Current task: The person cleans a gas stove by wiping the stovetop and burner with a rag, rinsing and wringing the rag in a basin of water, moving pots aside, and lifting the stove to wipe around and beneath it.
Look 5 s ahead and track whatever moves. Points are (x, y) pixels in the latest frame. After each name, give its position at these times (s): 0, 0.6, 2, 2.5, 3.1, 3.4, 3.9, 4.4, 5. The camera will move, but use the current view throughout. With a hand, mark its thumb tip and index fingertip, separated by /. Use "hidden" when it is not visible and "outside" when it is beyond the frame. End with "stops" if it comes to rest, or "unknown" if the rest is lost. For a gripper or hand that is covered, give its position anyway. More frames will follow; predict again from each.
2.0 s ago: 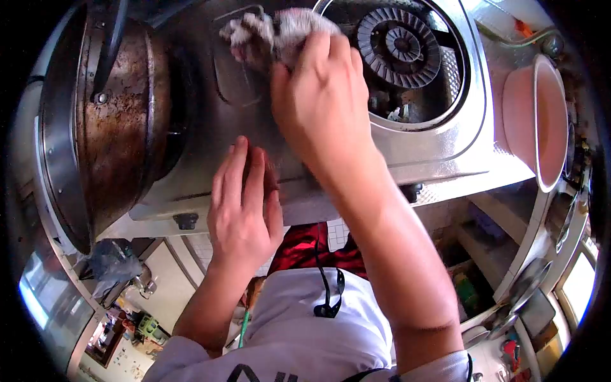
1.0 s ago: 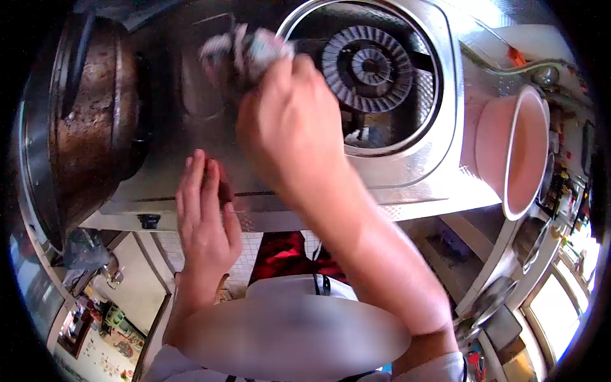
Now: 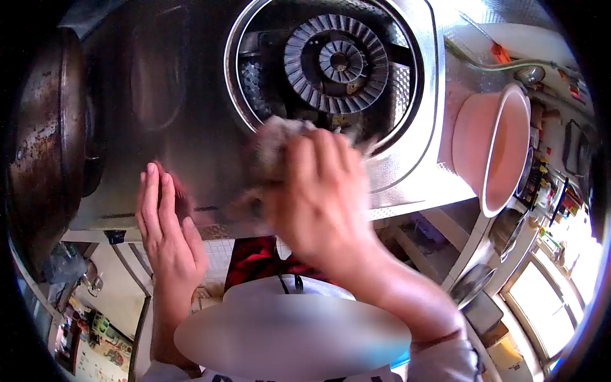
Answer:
stained grey-pink cleaning rag: (279, 158) (343, 166) (226, 92) (239, 23) (388, 35) (398, 101) (523, 164) (488, 151) (513, 141)
left hand: (182, 214)/(164, 171) (183, 217)/(164, 175) (180, 215)/(164, 177) (180, 217)/(164, 178) (178, 215)/(161, 177) (175, 213)/(160, 176) (287, 188)/(282, 152) (492, 156)/(487, 144) (522, 146)/(508, 144)
right hand: (285, 185)/(296, 147) (359, 180)/(351, 153) (236, 134)/(233, 100) outside (416, 32)/(411, 26) (416, 107)/(430, 108) (533, 165)/(525, 164) (492, 147)/(491, 145) (514, 136)/(509, 127)

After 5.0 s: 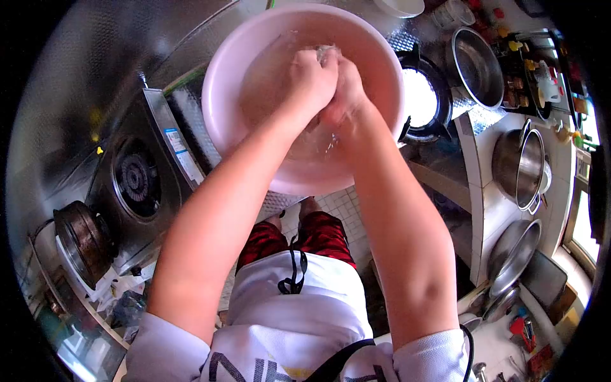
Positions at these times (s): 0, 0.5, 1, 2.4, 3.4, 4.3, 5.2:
stained grey-pink cleaning rag: (327, 55) (319, 89) (320, 79) (312, 91) (321, 102) hidden (136, 118)
left hand: (335, 48)/(326, 66) (293, 64)/(278, 57) (317, 48)/(309, 57) (300, 64)/(305, 66) (319, 76)/(312, 56) (337, 96)/(323, 62) (136, 214)/(131, 211)
right hand: (328, 47)/(300, 51) (332, 82)/(337, 84) (319, 50)/(295, 55) (322, 60)/(314, 65) (320, 75)/(297, 72) (349, 64)/(329, 63) (141, 128)/(134, 112)

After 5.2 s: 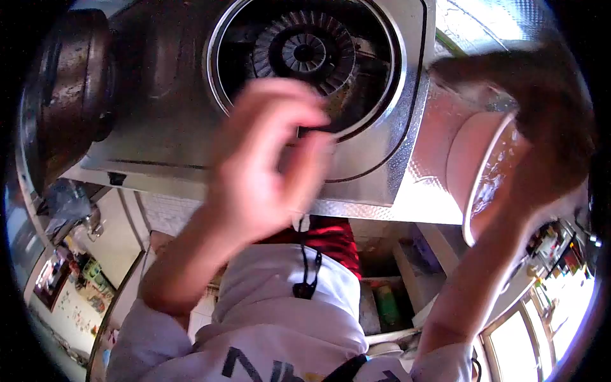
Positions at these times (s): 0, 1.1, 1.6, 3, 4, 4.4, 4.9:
stained grey-pink cleaning rag: (511, 81) (357, 104) (304, 131) (364, 21) (477, 153) (366, 146) (293, 125)
left hand: (313, 133)/(316, 120) (191, 122)/(178, 97) (188, 122)/(177, 98) (172, 125)/(170, 106) (176, 125)/(173, 108) (186, 138)/(180, 124) (249, 150)/(228, 118)
right hand: (504, 96)/(517, 78) (342, 154)/(348, 118) (296, 179)/(295, 131) (375, 31)/(354, 5) (503, 172)/(518, 160) (373, 173)/(390, 162) (304, 167)/(303, 128)

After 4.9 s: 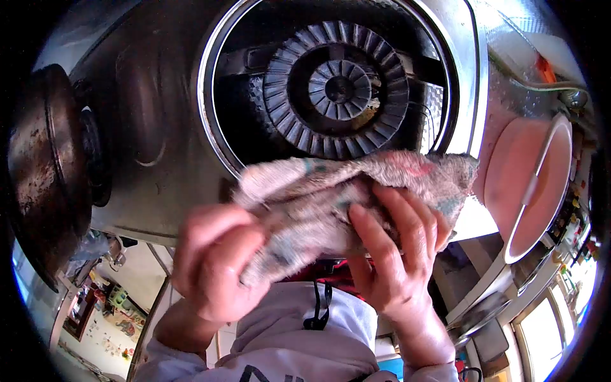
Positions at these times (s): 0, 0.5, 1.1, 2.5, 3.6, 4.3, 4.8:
stained grey-pink cleaning rag: (344, 205) (338, 180) (335, 169) (350, 164) (312, 162) (323, 164) (320, 164)
left hand: (290, 242)/(259, 223) (303, 216)/(302, 172) (299, 207)/(293, 169) (314, 208)/(302, 170) (267, 179)/(262, 162) (296, 193)/(291, 167) (304, 204)/(301, 175)
right hand: (356, 244)/(357, 209) (357, 191)/(362, 174) (397, 165)/(390, 151) (402, 142)/(402, 137) (389, 162)/(398, 155) (392, 187)/(373, 159) (392, 171)/(381, 155)

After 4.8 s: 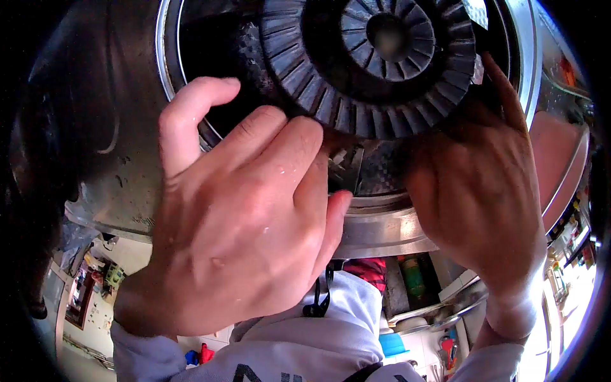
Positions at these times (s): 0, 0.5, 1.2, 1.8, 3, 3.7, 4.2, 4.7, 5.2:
stained grey-pink cleaning rag: (344, 141) (327, 138) (313, 138) (360, 149) (493, 241) (472, 248) (390, 291) (326, 245) (339, 242)
left hand: (319, 200)/(315, 156) (257, 157)/(246, 138) (268, 161)/(255, 132) (305, 189)/(288, 147) (325, 218)/(308, 220) (295, 207)/(256, 213) (319, 320)/(332, 284) (286, 302)/(294, 233) (314, 235)/(330, 183)
right hand: (437, 158)/(430, 137) (416, 196)/(394, 144) (424, 165)/(418, 143) (442, 157)/(438, 137) (521, 267)/(530, 231) (496, 247)/(492, 225) (309, 359)/(307, 359) (266, 347)/(284, 333) (287, 331)/(309, 313)

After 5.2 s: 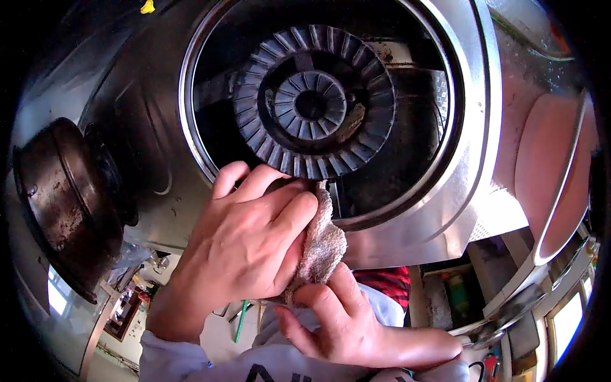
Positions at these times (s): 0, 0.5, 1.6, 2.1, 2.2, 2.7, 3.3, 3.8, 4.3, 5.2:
stained grey-pink cleaning rag: (318, 244) (318, 241) (304, 242) (338, 218) (335, 218) (332, 219) (333, 219) (334, 219) (334, 219) (363, 225)
left hand: (298, 238)/(307, 204) (293, 240)/(305, 208) (271, 232)/(273, 205) (302, 253)/(304, 193) (295, 247)/(296, 199) (289, 240)/(308, 188) (304, 247)/(307, 193) (306, 250)/(316, 189) (328, 256)/(315, 187) (307, 243)/(320, 199)
right hand: (284, 309)/(296, 294) (285, 306)/(294, 290) (286, 309)/(288, 294) (307, 284)/(328, 247) (307, 284)/(328, 245) (302, 288)/(316, 248) (299, 292)/(313, 252) (302, 294)/(312, 254) (304, 294)/(311, 255) (366, 295)/(380, 247)

